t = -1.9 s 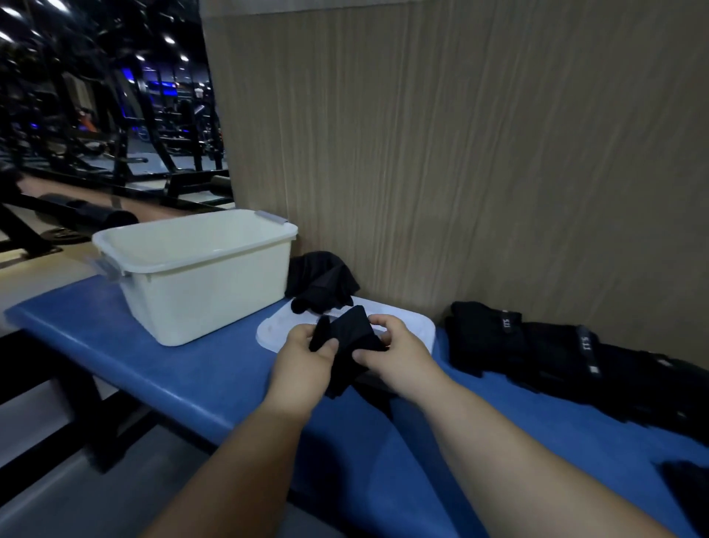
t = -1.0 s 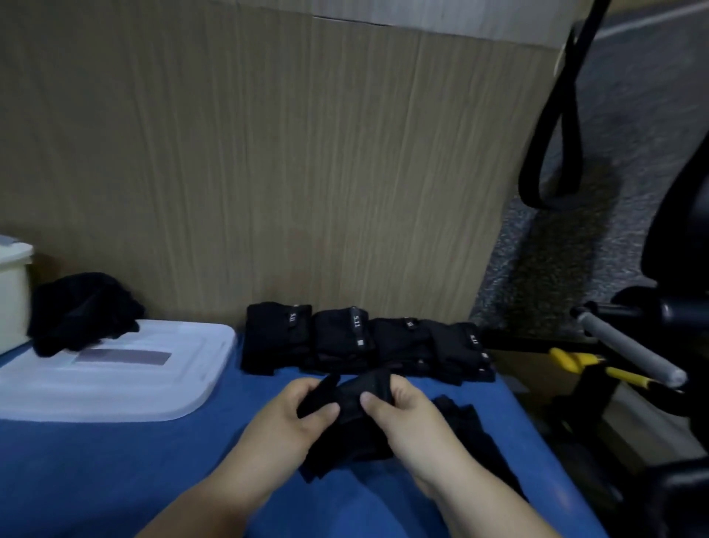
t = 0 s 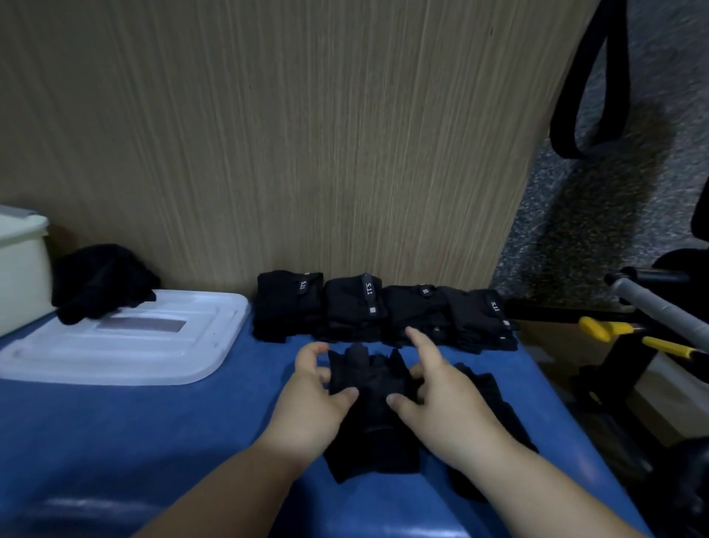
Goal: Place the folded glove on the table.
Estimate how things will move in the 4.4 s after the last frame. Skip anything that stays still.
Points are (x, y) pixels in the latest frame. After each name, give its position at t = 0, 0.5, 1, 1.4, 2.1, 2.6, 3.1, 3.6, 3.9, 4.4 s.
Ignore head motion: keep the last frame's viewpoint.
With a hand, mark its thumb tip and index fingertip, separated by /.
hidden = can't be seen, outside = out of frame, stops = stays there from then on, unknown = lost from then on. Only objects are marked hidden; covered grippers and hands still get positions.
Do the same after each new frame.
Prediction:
black fingerless glove: (373, 413) (365, 416) (397, 436) (397, 436) (372, 460) (379, 477) (377, 480) (382, 483) stops
black fingerless glove: (496, 413) (496, 413) (496, 413) (475, 430) (411, 406) (396, 412) (384, 417) (384, 424) stops
left hand: (353, 384)/(330, 342) (360, 393)/(368, 363) (371, 412)/(377, 374) (385, 419)/(389, 381) (365, 384)/(374, 387) (382, 381)/(353, 399) (348, 379)/(337, 357) (384, 408)/(389, 354) (375, 420)/(364, 370) (337, 438)/(352, 370)
right hand: (384, 389)/(406, 316) (368, 418)/(368, 376) (478, 361)/(477, 362) (486, 423)/(535, 426) (429, 374)/(426, 367) (404, 406)/(419, 405) (403, 404)/(407, 389) (391, 401)/(378, 359) (386, 422)/(375, 377) (432, 401)/(404, 377)

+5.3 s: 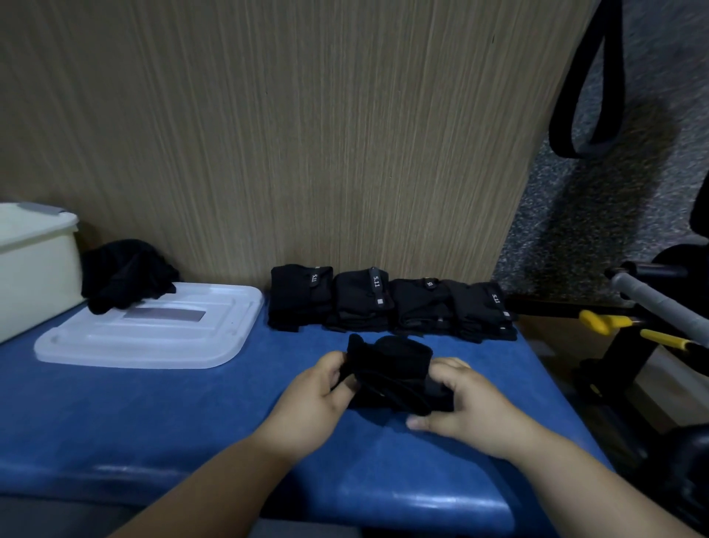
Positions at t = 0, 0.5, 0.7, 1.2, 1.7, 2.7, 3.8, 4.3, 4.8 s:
black fingerless glove: (390, 383) (378, 380) (384, 382) (380, 391) (374, 408) (488, 273) (471, 298) (466, 294) (466, 294)
black fingerless glove: (390, 361) (377, 368) (383, 370) (380, 379) (384, 401) (510, 265) (490, 287) hidden hidden
left hand: (363, 374)/(368, 366) (345, 361)/(334, 329) (365, 365)/(366, 322) (366, 383)/(364, 345) (347, 371)/(306, 402) (476, 266)/(455, 264) (467, 282)/(466, 265) (465, 294)/(457, 278) (471, 279)/(462, 261)
right hand: (406, 430)/(405, 394) (394, 361)/(429, 392) (389, 360)/(409, 364) (385, 367)/(384, 341) (383, 405)/(421, 407) (493, 271)/(514, 266) (479, 286)/(484, 266) (474, 292)/(475, 277) (489, 275)/(481, 265)

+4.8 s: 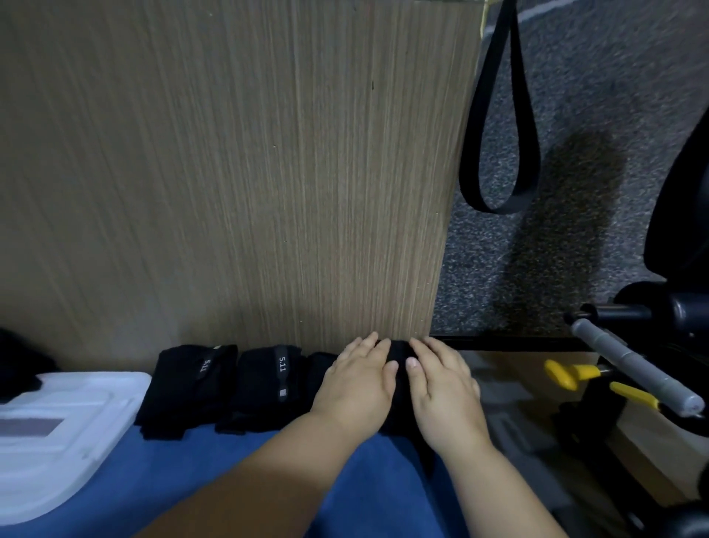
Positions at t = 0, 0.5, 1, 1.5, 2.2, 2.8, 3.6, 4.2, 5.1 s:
black fingerless glove: (19, 368) (19, 368) (19, 368) (51, 374) (80, 417) (144, 519) outside outside outside
left hand: (392, 359)/(386, 332) (229, 376)/(237, 357) outside outside outside (55, 487)/(81, 524) outside/(225, 487) (234, 520)/(211, 455) outside/(269, 485)
right hand: (410, 356)/(409, 335) (285, 369)/(279, 353) (15, 420)/(24, 400) outside/(17, 335) outside/(1, 402) (83, 528)/(83, 511) (295, 503)/(315, 497) (285, 531)/(298, 459) outside/(292, 491)

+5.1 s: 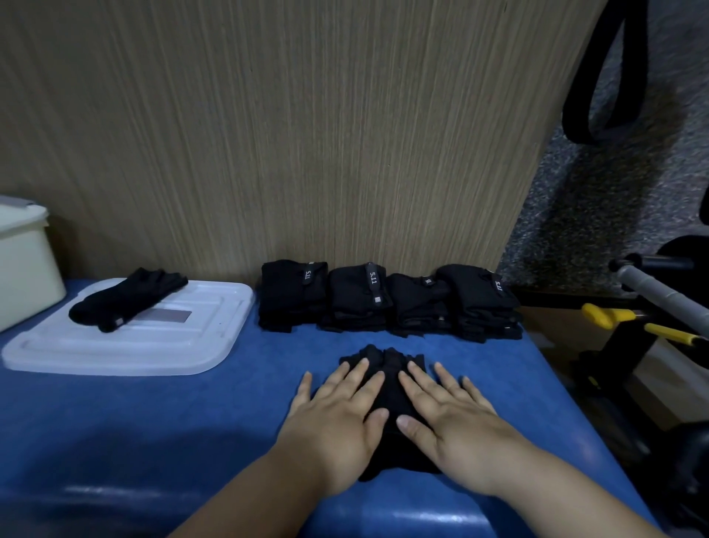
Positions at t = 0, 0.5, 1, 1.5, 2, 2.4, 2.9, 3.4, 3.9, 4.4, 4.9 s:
black fingerless glove: (392, 410) (392, 410) (422, 406) (492, 404) (485, 383) stops
black fingerless glove: (126, 300) (126, 300) (126, 300) (126, 300) (126, 300) (126, 300) (126, 300) (122, 292) (143, 326) (278, 386) (346, 401)
left hand: (383, 401)/(382, 360) (368, 391)/(364, 346) (398, 405)/(395, 363) (484, 400)/(472, 363) (483, 400)/(469, 359) (360, 366)/(349, 332) (124, 343)/(110, 326) (103, 335)/(100, 313) (119, 328)/(101, 344) (263, 381)/(234, 361) (328, 399)/(311, 348)
right hand: (397, 416)/(398, 367) (409, 394)/(419, 350) (436, 379)/(452, 376) (508, 377)/(501, 348) (498, 395)/(499, 358) (424, 368)/(410, 348) (193, 333)/(185, 321) (111, 304)/(113, 288) (153, 331)/(162, 346) (308, 406)/(307, 382) (358, 399)/(374, 362)

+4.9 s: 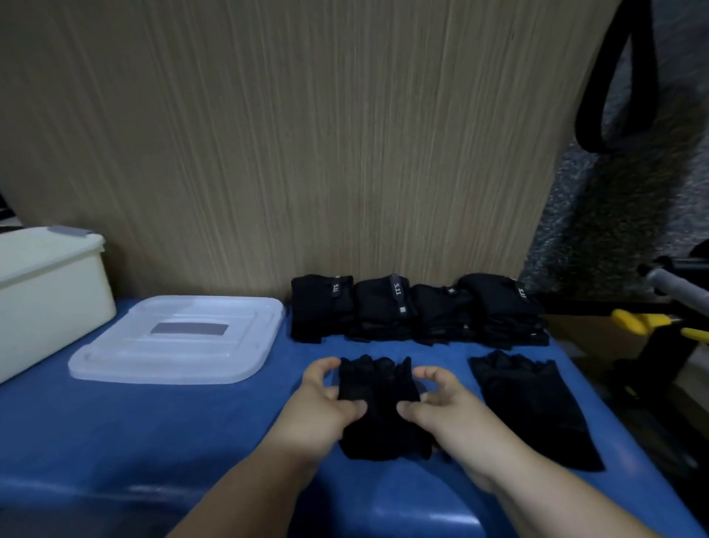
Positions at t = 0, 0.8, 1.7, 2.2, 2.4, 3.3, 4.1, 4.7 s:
black fingerless glove: (535, 407) (535, 407) (535, 407) (528, 410) (527, 410) (448, 399) stops
black fingerless glove: (379, 407) (408, 414) (444, 414) (444, 414) (444, 414) (450, 442) (454, 446) (455, 453)
left hand: (362, 405)/(343, 358) (389, 405)/(382, 373) (401, 418)/(396, 375) (428, 411)/(420, 371) (433, 406)/(423, 368) (405, 362)/(408, 401) (424, 381)/(429, 348) (434, 424)/(424, 371)
right hand: (390, 405)/(403, 370) (422, 396)/(420, 366) (436, 383)/(436, 347) (534, 409)/(592, 418) (530, 397)/(547, 402) (469, 382)/(479, 374) (459, 381)/(448, 353) (456, 402)/(440, 368)

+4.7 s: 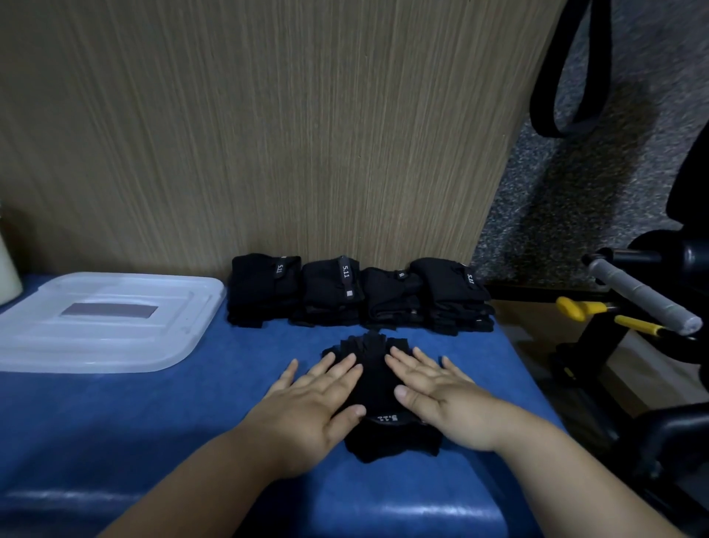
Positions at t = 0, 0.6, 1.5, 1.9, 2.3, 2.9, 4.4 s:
black fingerless glove: (379, 390) (379, 390) (380, 349) (370, 371) (372, 371) (367, 378) (401, 257)
black fingerless glove: (385, 444) (385, 444) (377, 375) (370, 382) (372, 380) (367, 387) (393, 256)
left hand: (366, 413)/(364, 357) (332, 410)/(363, 359) (351, 371)/(354, 371) (342, 359)/(326, 331) (358, 366)/(353, 317) (357, 395)/(350, 343) (377, 229)/(373, 244)
right hand: (395, 389)/(383, 354) (435, 399)/(406, 363) (389, 395)/(395, 378) (392, 364)/(401, 330) (392, 362)/(398, 330) (388, 372)/(370, 337) (406, 245)/(428, 228)

